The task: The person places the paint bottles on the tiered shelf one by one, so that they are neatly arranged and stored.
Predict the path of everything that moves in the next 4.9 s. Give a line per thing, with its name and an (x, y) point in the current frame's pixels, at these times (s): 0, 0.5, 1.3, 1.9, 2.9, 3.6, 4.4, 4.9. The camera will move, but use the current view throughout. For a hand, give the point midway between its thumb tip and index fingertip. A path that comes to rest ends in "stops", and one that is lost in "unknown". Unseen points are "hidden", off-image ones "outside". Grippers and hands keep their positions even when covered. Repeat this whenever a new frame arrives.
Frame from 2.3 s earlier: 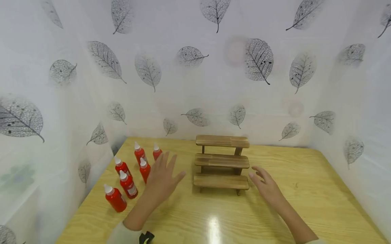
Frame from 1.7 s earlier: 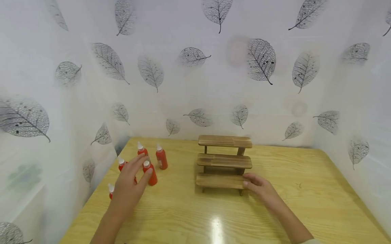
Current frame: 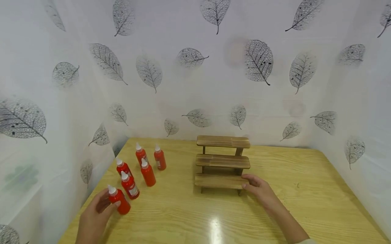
red paint bottle with white cap: (119, 201) (127, 198) (173, 169) (205, 148) (236, 130) stops
left hand: (114, 194) (121, 187) (172, 162) (206, 140) (238, 120) (236, 120) (198, 134) (165, 152)

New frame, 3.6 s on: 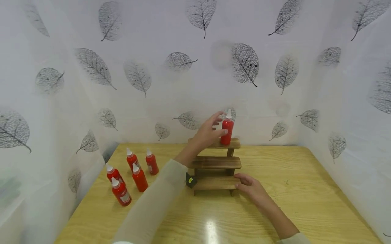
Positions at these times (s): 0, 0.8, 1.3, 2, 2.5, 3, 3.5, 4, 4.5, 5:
red paint bottle with white cap: (121, 193) (121, 193) (121, 193) (121, 193) (121, 193) (121, 193) (123, 191) (146, 183) (169, 170) (191, 151)
left hand: (226, 121) (189, 136) (157, 156) (114, 176) (117, 184) (117, 185) (118, 181) (143, 173) (169, 162) (192, 141)

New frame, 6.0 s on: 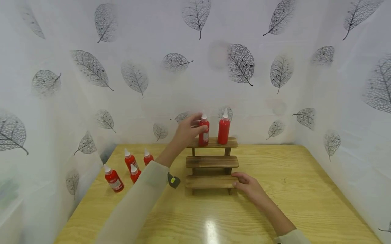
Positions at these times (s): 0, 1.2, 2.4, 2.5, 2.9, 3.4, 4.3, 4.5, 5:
red paint bottle with white cap: (135, 174) (135, 174) (135, 174) (135, 174) (137, 179) (139, 180) (177, 163) (191, 160) (216, 153)
left hand: (205, 120) (180, 133) (129, 172) (130, 173) (134, 173) (136, 171) (177, 155) (192, 152) (219, 145)

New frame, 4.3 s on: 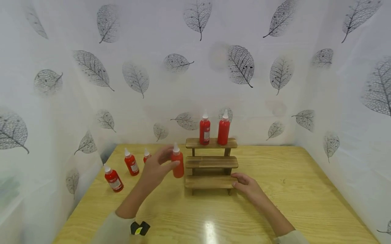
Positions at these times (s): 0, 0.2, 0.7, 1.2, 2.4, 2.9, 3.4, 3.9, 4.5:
red paint bottle with white cap: (177, 163) (191, 160) (216, 153) (224, 152) stops
left hand: (178, 155) (192, 152) (219, 146) (227, 143) (192, 148) (149, 155) (110, 167) (107, 171) (110, 172)

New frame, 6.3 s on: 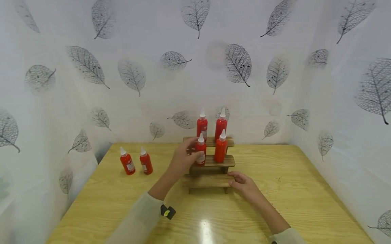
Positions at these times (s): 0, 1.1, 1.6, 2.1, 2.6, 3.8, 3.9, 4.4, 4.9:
red paint bottle with white cap: (145, 162) (145, 162) (145, 162) (145, 162) (147, 162) (168, 161) (173, 162) (201, 166) (217, 169)
left hand: (202, 145) (196, 142) (160, 151) (142, 155) (143, 154) (168, 153) (173, 154) (202, 158) (219, 160)

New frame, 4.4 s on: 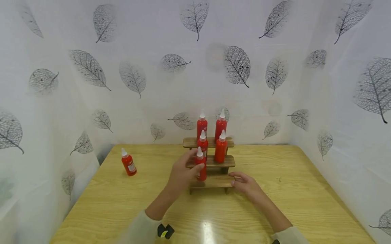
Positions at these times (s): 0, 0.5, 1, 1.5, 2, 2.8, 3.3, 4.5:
red paint bottle with white cap: (200, 166) (216, 169) stops
red paint bottle with white cap: (128, 164) (128, 164) (128, 164) (128, 164) (128, 164) (128, 164) (129, 163) (153, 162)
left hand: (202, 158) (219, 160) (221, 162) (218, 162) (193, 164) (129, 161) (125, 157) (151, 155)

